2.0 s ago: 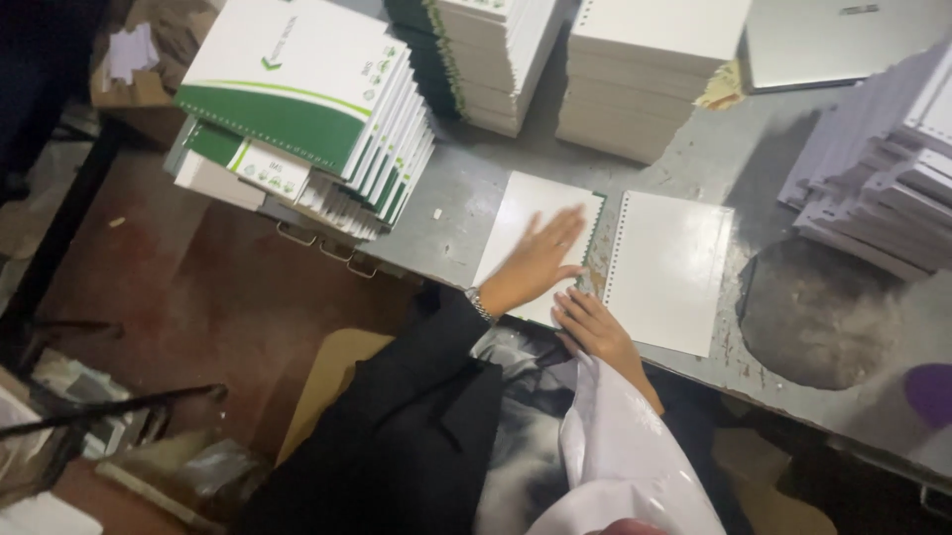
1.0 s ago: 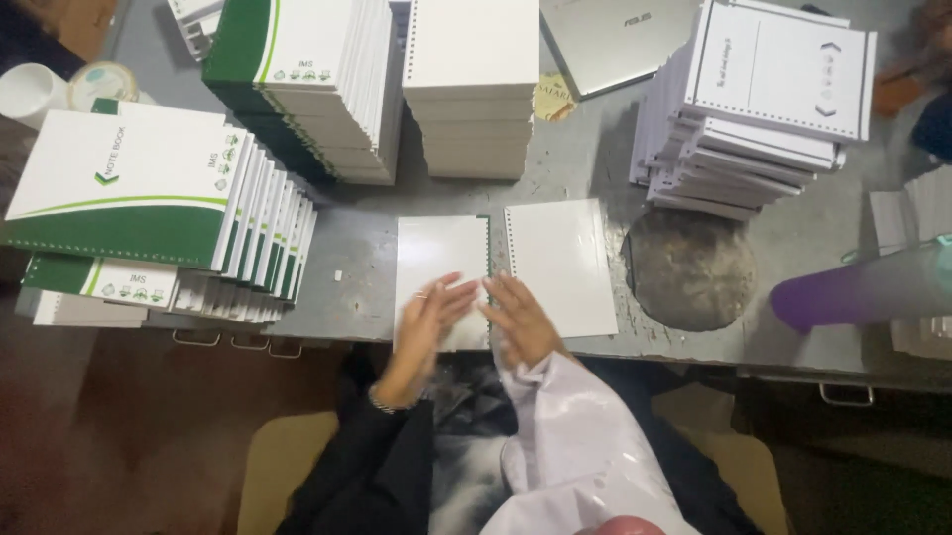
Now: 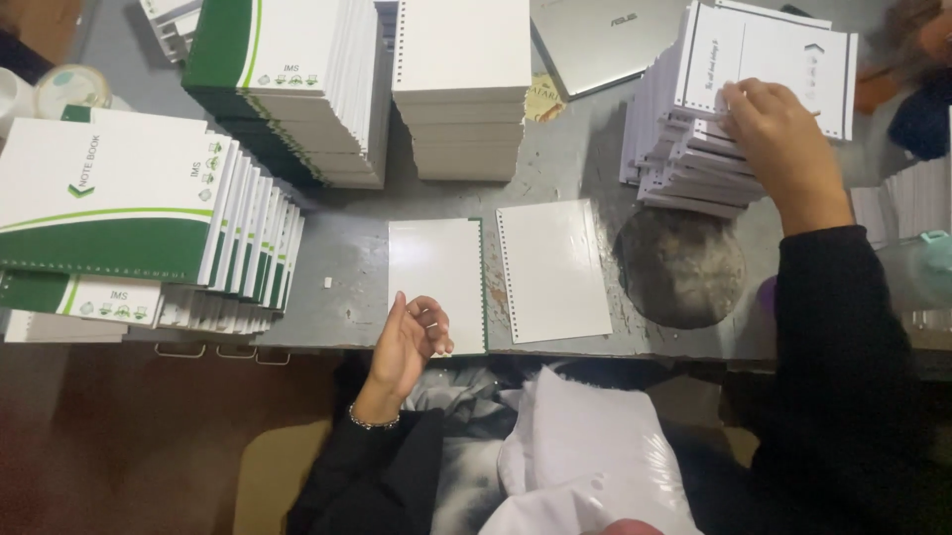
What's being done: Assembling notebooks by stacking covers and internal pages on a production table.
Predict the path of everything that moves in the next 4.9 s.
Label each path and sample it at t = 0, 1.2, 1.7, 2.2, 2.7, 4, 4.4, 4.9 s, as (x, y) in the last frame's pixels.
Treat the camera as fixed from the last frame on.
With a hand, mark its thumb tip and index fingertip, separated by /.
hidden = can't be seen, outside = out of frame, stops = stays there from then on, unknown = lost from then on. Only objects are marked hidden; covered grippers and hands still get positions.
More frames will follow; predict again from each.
white punched back cover: (553, 270) (553, 270) (553, 270) (553, 270) (553, 270) (569, 302) (560, 302) (527, 310)
block of white printed inner pages: (766, 71) (762, 71) (767, 37) (613, 205) (471, 362) (367, 291) (395, 291) (386, 293)
left hand: (401, 292)/(439, 313) (416, 301)/(447, 314) (426, 306)/(451, 314) (440, 282)/(497, 304) (432, 347)/(436, 349) (327, 311)/(339, 299) (354, 308)/(365, 295) (344, 308)/(356, 297)
right hand: (728, 117)/(727, 97) (683, 106)/(706, 94) (772, 38)/(775, 66) unknown

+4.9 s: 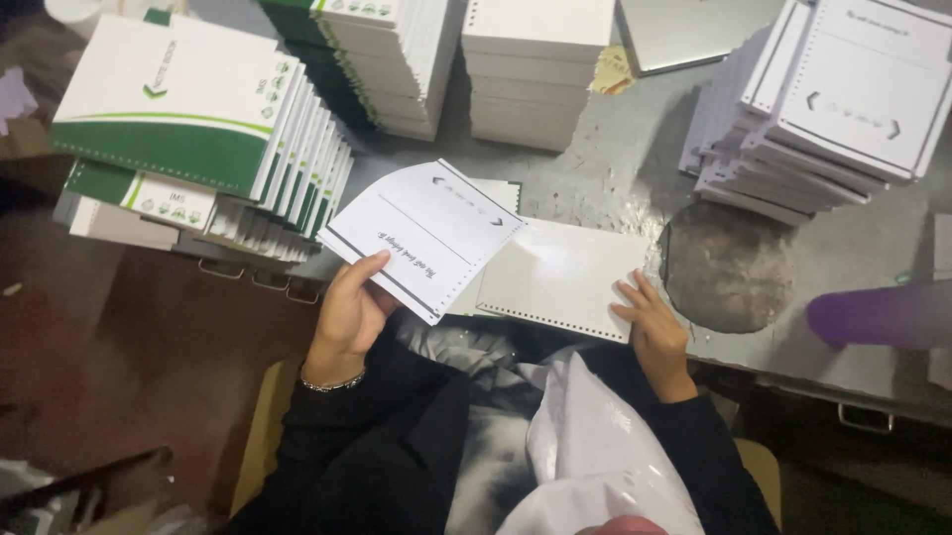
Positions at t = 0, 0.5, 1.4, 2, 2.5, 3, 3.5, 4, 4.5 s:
white punched back cover: (562, 278) (584, 271) stops
block of white printed inner pages: (424, 238) (436, 245) (416, 250) (525, 286) (585, 272) (609, 250) stops
left hand: (381, 247)/(394, 240) (396, 254)/(407, 247) (376, 260)/(384, 241) (457, 281)/(472, 272) (516, 253)/(507, 240) (535, 234)/(545, 225) (548, 232)/(556, 210) (542, 229)/(553, 213) (534, 231)/(546, 217)
right hand: (628, 304)/(608, 308) (652, 298)/(638, 291) (468, 310)/(458, 294) (629, 251)/(570, 260) (652, 283)/(653, 255) (675, 285)/(687, 254) (671, 269)/(673, 240) (666, 277)/(673, 246) (671, 283)/(676, 254)

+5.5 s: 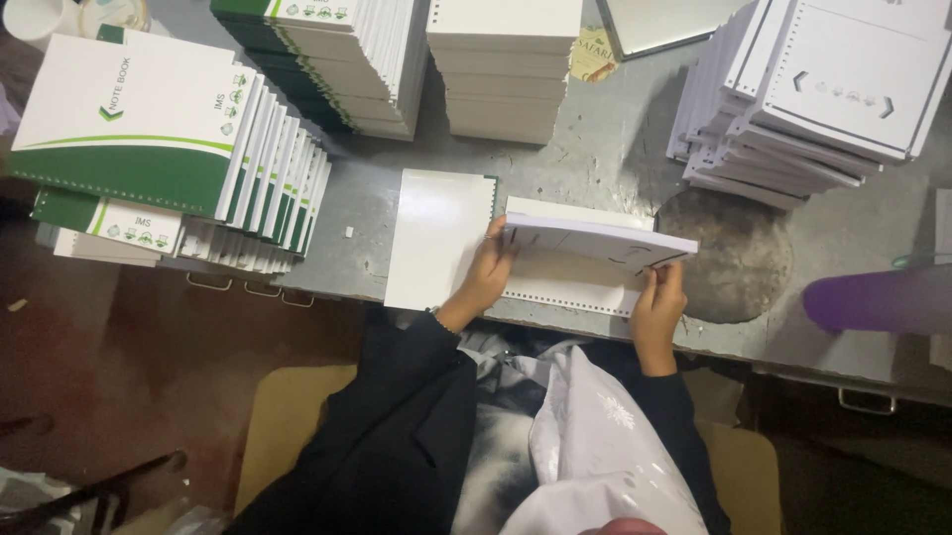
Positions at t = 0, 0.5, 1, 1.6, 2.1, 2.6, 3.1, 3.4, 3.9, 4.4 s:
block of white printed inner pages: (598, 244) (599, 240) (600, 237) (582, 250) stops
left hand: (518, 242)/(525, 215) (506, 240)/(513, 220) (507, 237)/(511, 220) (508, 255)/(508, 233) stops
right hand: (658, 277)/(666, 251) (657, 276)/(665, 251) (660, 273)/(668, 249) (641, 282)/(649, 262) (641, 292)/(650, 272) stops

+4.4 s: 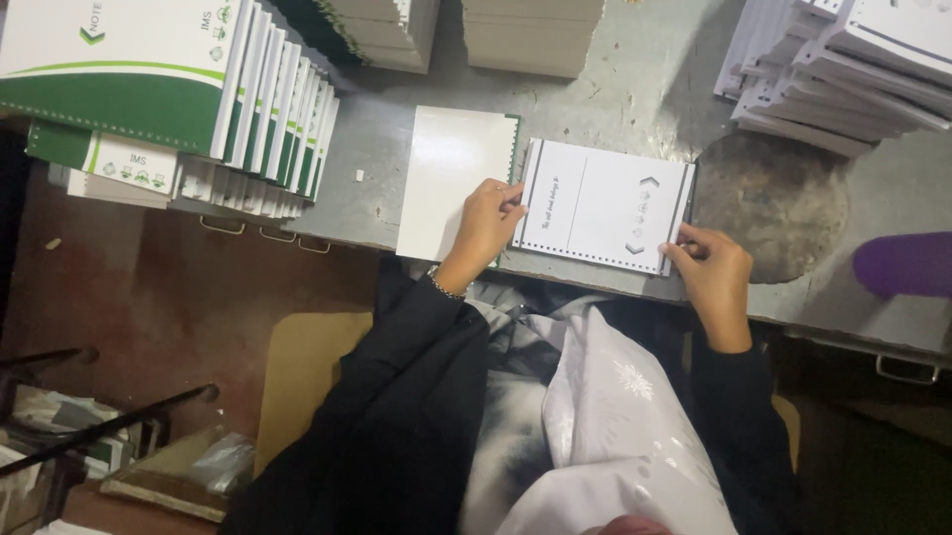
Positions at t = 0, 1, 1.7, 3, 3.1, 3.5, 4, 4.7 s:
green and white notebook front cover: (457, 183) (457, 183) (457, 183) (457, 183) (457, 183) (457, 183) (457, 183) (436, 196)
left hand: (522, 207)/(518, 185) (519, 206)/(517, 186) (517, 218)/(517, 188) (518, 224)/(517, 191) (517, 222)/(517, 192) (517, 221)/(517, 191) (500, 209)/(504, 184) (323, 207)/(332, 178)
right hand: (666, 248)/(680, 226) (669, 238)/(680, 229) (669, 242)/(681, 225) (670, 244)/(681, 224) (670, 243)/(682, 225) (669, 241)/(682, 224) (684, 229)/(690, 217) (464, 270)/(441, 250)

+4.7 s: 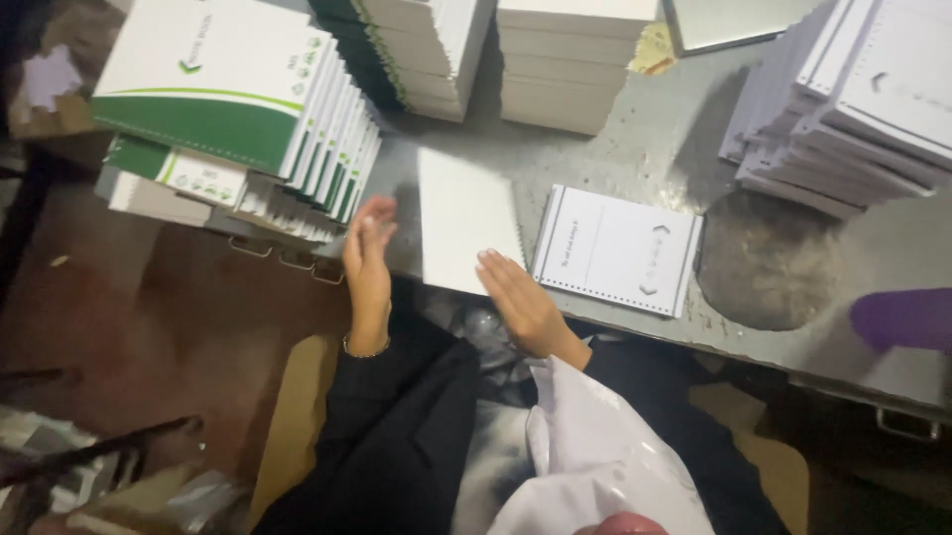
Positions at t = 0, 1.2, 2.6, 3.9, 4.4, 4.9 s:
green and white notebook front cover: (469, 223) (621, 244) (620, 244) (619, 245) (606, 266) (600, 283)
left hand: (373, 221)/(380, 197) (546, 243)/(544, 227) (542, 240)/(541, 228) (545, 241)/(543, 229) (533, 262)/(532, 249) (525, 278)/(524, 264)
right hand: (499, 288)/(479, 268) (685, 278)/(706, 259) (680, 274)/(701, 257) (680, 275)/(700, 260) (666, 300)/(686, 287) (659, 319)/(680, 304)

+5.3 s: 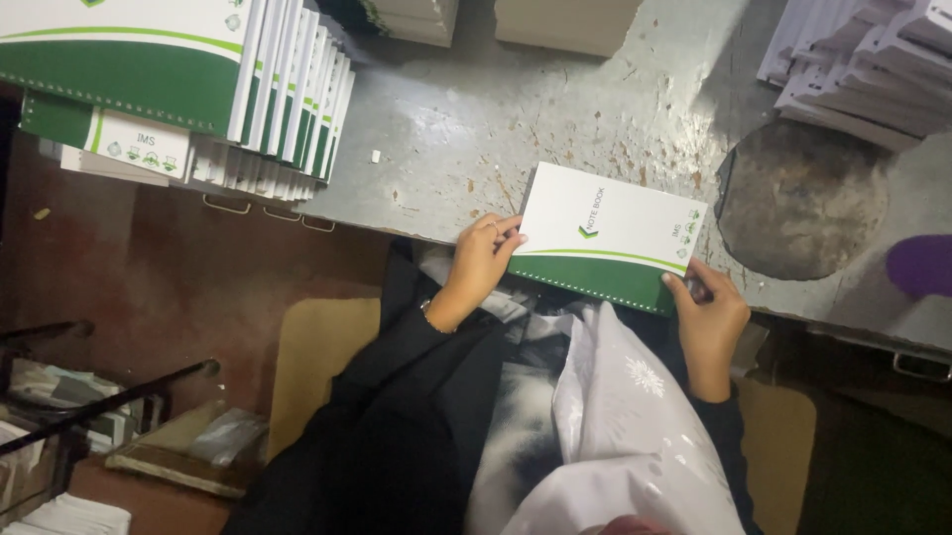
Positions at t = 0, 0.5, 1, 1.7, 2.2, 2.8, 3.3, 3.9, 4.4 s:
green and white notebook front cover: (607, 239) (607, 241) (606, 244) (599, 266) (612, 222) (600, 205) (575, 211) (277, 103) outside
block of white printed inner pages: hidden hidden hidden hidden (618, 198) (604, 191) (555, 171) hidden hidden
left hand: (525, 237)/(523, 220) (505, 266)/(508, 282) (524, 269)/(526, 271) (537, 281)/(538, 262) (524, 233)/(502, 198) (516, 213)/(509, 179) (504, 222)/(506, 195) (247, 276)/(244, 239) outside/(15, 84)
right hand: (670, 276)/(693, 260) (691, 299)/(681, 304) (656, 302)/(656, 301) (663, 312)/(666, 296) (669, 255)/(677, 249) (657, 254)/(709, 186) (601, 222)/(619, 211) (305, 136)/(318, 117) (96, 14)/(172, 35)

